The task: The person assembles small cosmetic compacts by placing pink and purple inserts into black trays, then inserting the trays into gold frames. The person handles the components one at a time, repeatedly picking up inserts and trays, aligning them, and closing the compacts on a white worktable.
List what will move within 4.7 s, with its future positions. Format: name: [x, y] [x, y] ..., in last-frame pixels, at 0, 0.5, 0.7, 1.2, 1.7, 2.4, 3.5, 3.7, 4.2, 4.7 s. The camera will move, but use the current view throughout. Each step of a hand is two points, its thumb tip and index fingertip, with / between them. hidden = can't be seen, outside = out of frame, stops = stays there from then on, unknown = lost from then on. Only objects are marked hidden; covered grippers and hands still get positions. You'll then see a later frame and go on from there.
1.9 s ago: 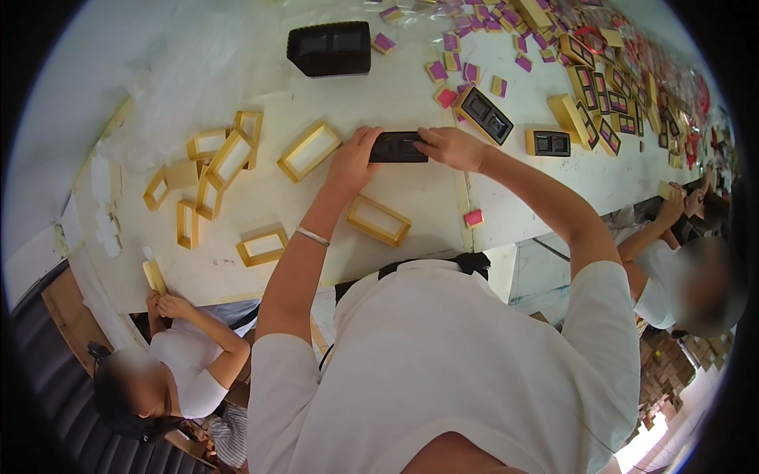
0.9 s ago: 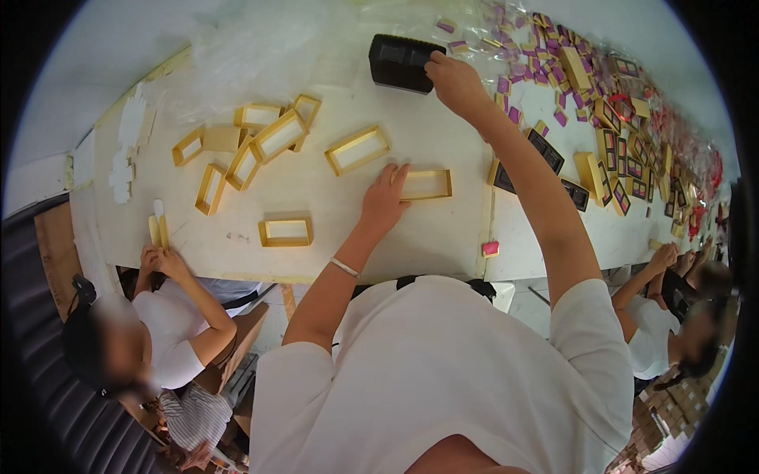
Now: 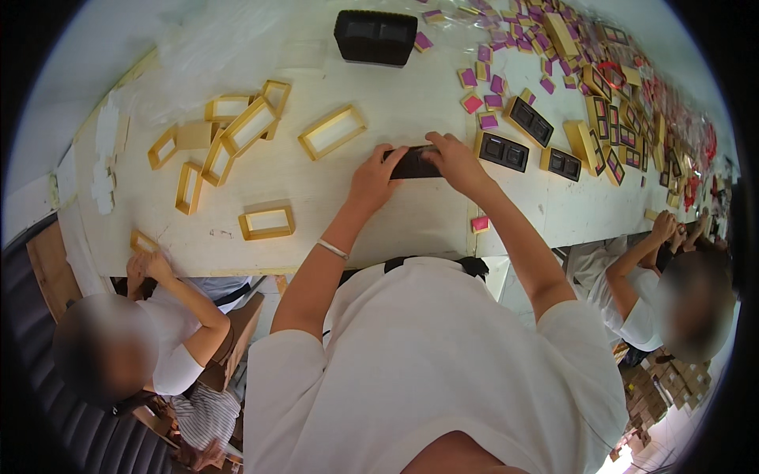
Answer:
gold box: [414, 166] [414, 164] [411, 168] [410, 162] [416, 159] [483, 114] stops
gold box: [332, 132] [332, 132] [332, 132] [332, 132] [332, 132] [400, 144] [416, 151] stops
black plastic tray: hidden hidden hidden hidden hidden [377, 26] [420, 147] [413, 149] stops
left hand: [398, 181]/[405, 147] [395, 179]/[402, 145] [392, 180]/[399, 145] [394, 179]/[398, 141] [402, 181]/[398, 139] [386, 162]/[381, 122] [396, 165]/[395, 131] stops
right hand: [428, 154]/[429, 139] [443, 171]/[429, 159] [438, 180]/[430, 161] [437, 172]/[425, 159] [431, 185]/[427, 161] [418, 68]/[419, 43] [438, 141]/[437, 134] [449, 156]/[434, 137] [436, 164]/[421, 133] [419, 174]/[404, 146]

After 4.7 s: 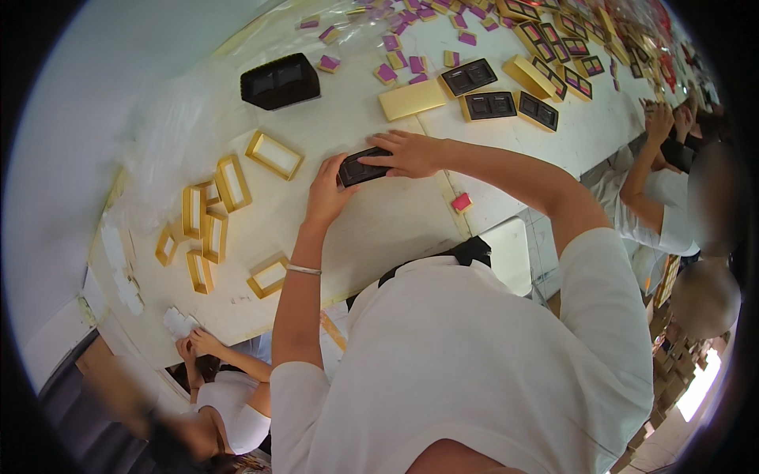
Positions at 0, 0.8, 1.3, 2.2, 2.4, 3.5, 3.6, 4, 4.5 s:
gold box with black tray: [489, 105] [489, 105] [475, 108] [503, 87] stops
gold box: [413, 100] [419, 98] [439, 118] [457, 104] stops
black plastic tray: hidden hidden [441, 115] [458, 102] stops
gold box: [365, 168] [467, 149] stops
black plastic tray: [365, 166] [468, 148] stops
gold box: [274, 155] [274, 155] [274, 155] [334, 179] [348, 190] [369, 179] [369, 179] [391, 144] [395, 142]
black plastic tray: hidden hidden hidden [260, 84] [290, 77] [369, 177] [370, 177] [394, 142] [398, 140]
gold box: [232, 182] [232, 182] [232, 182] [232, 182] [232, 182] [232, 182] [232, 182] [232, 182] [262, 177]
left hand: [358, 187]/[345, 155] [408, 126]/[394, 89] [421, 118]/[411, 130] [328, 206]/[313, 175] [344, 209]/[330, 176] [369, 195]/[356, 165] [372, 195]/[358, 166] [371, 165]/[343, 141] [277, 195]/[249, 192]
right hand: [385, 183]/[360, 164] [497, 169]/[495, 146] [457, 103]/[449, 76] [299, 83]/[301, 74] [336, 79]/[338, 69] [406, 174]/[381, 159] [406, 189]/[382, 161] [428, 149]/[410, 125] [314, 88]/[308, 84]

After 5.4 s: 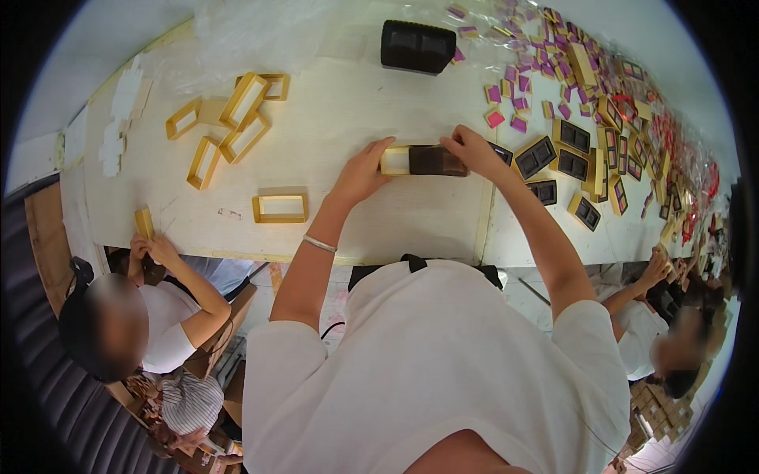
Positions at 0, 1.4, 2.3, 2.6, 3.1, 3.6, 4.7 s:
gold box: [407, 160] [406, 164] [409, 174] [425, 181] [487, 138] [494, 143] [494, 143]
black plastic tray: [438, 160] [405, 162] [409, 172] [425, 180] [490, 134] [497, 143] [497, 143]
gold box: hidden hidden hidden [462, 103] [465, 99] [414, 182] [448, 201]
black plastic tray: hidden hidden hidden hidden hidden [417, 33] [464, 200]
left hand: [388, 177]/[393, 141] [384, 177]/[391, 145] [389, 189]/[398, 155] [412, 199]/[420, 165] [458, 125]/[453, 100] [403, 146]/[383, 138] [419, 196]/[435, 166]
right hand: [438, 141]/[451, 147] [431, 154]/[438, 163] [433, 165]/[435, 164] [451, 176]/[455, 159] [499, 122]/[505, 102] [447, 51]/[449, 48] [468, 205]/[464, 196]

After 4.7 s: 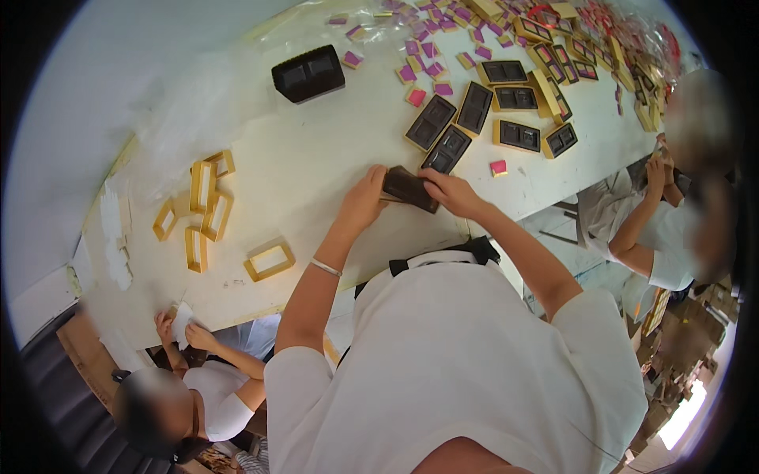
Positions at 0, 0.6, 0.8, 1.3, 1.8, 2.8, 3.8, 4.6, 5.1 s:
gold box: [407, 194] [409, 194] [412, 204] [407, 204] [431, 203] [384, 207] stops
black plastic tray: [410, 188] [410, 193] [414, 203] [407, 202] [432, 200] [482, 156] stops
gold box: [269, 261] [269, 261] [269, 261] [269, 261] [269, 261] [361, 201] [370, 197] [449, 156] [448, 148]
black plastic tray: hidden hidden hidden hidden hidden [307, 61] [372, 194] [453, 153] [452, 147]
gold box: [203, 186] [203, 186] [203, 186] [203, 186] [203, 186] [203, 186] [203, 186] [203, 186] [274, 179]
left hand: [385, 201]/[385, 168] [383, 213]/[384, 181] [379, 216]/[386, 185] [384, 225]/[381, 191] [431, 219]/[417, 188] [361, 221]/[337, 186] [364, 217]/[358, 186] [252, 186]/[217, 178] [275, 206]/[254, 178]
right hand: [429, 189]/[423, 182] [418, 197]/[412, 178] [428, 211]/[418, 202] [422, 216]/[410, 199] [444, 211]/[443, 203] [325, 68]/[332, 49] [406, 184]/[386, 181] [465, 169]/[461, 139] [331, 75]/[326, 67]

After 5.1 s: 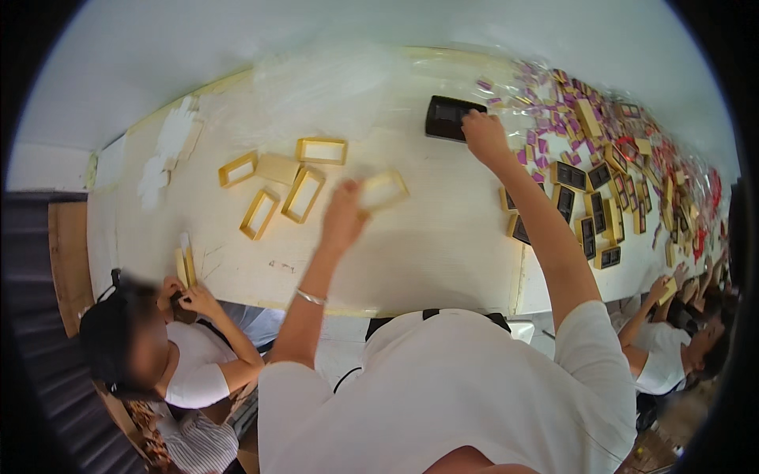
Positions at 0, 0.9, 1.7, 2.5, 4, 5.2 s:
gold box: [381, 192] [449, 239] [453, 241] [458, 242] [532, 232] [532, 232]
black plastic tray: [458, 113] [468, 238] [454, 239] [458, 240] [535, 232] [535, 232]
gold box: [321, 150] [321, 150] [321, 150] [321, 150] [406, 198] [455, 242]
black plastic tray: hidden hidden hidden hidden [457, 120] [483, 228]
left hand: [364, 215]/[360, 181] [433, 252]/[438, 217] [440, 256]/[441, 225] [443, 257]/[446, 226] [427, 220]/[433, 189] [441, 246]/[447, 209]
right hand: [466, 129]/[465, 119] [473, 225]/[472, 221] [467, 232]/[473, 224] [474, 251]/[472, 234] [469, 145]/[468, 141] [496, 226]/[498, 231]

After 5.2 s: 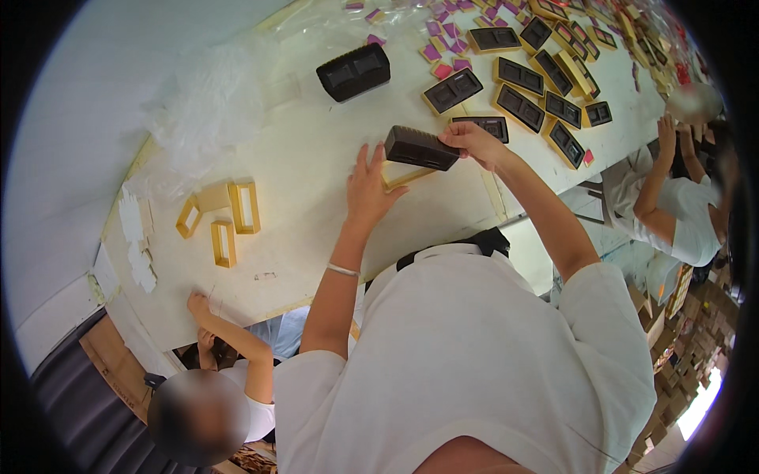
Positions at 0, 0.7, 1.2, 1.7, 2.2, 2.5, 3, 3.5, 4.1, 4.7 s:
gold box: [403, 174] [406, 168] [414, 174] [410, 173] [412, 172] [414, 183] [476, 146] stops
black plastic tray: [422, 147] [436, 163] [414, 171] [410, 170] [412, 170] [414, 182] [476, 145] stops
black plastic tray: hidden [357, 132] [357, 132] [357, 132] [357, 132] [365, 124] [405, 176] [451, 214] [480, 186] [474, 192]
gold box: hidden hidden [323, 120] [323, 120] [323, 120] [323, 120] [363, 155] [399, 159] [429, 179] [439, 187]
left hand: [393, 184]/[376, 146] [386, 187]/[337, 160] [408, 191]/[390, 157] [408, 193]/[396, 163] [412, 187]/[390, 160] [380, 146]/[353, 128] [374, 206]/[366, 186] [377, 185]/[360, 158] [409, 191]/[420, 155] [417, 202]/[425, 166]
right hand: [437, 137]/[443, 142] [442, 146]/[443, 144] [430, 156]/[428, 144] [430, 166]/[432, 160] [431, 167]/[442, 152] [434, 189]/[425, 170] [395, 177]/[391, 171] [418, 212]/[421, 195] [469, 167]/[466, 177] [454, 190]/[455, 173]

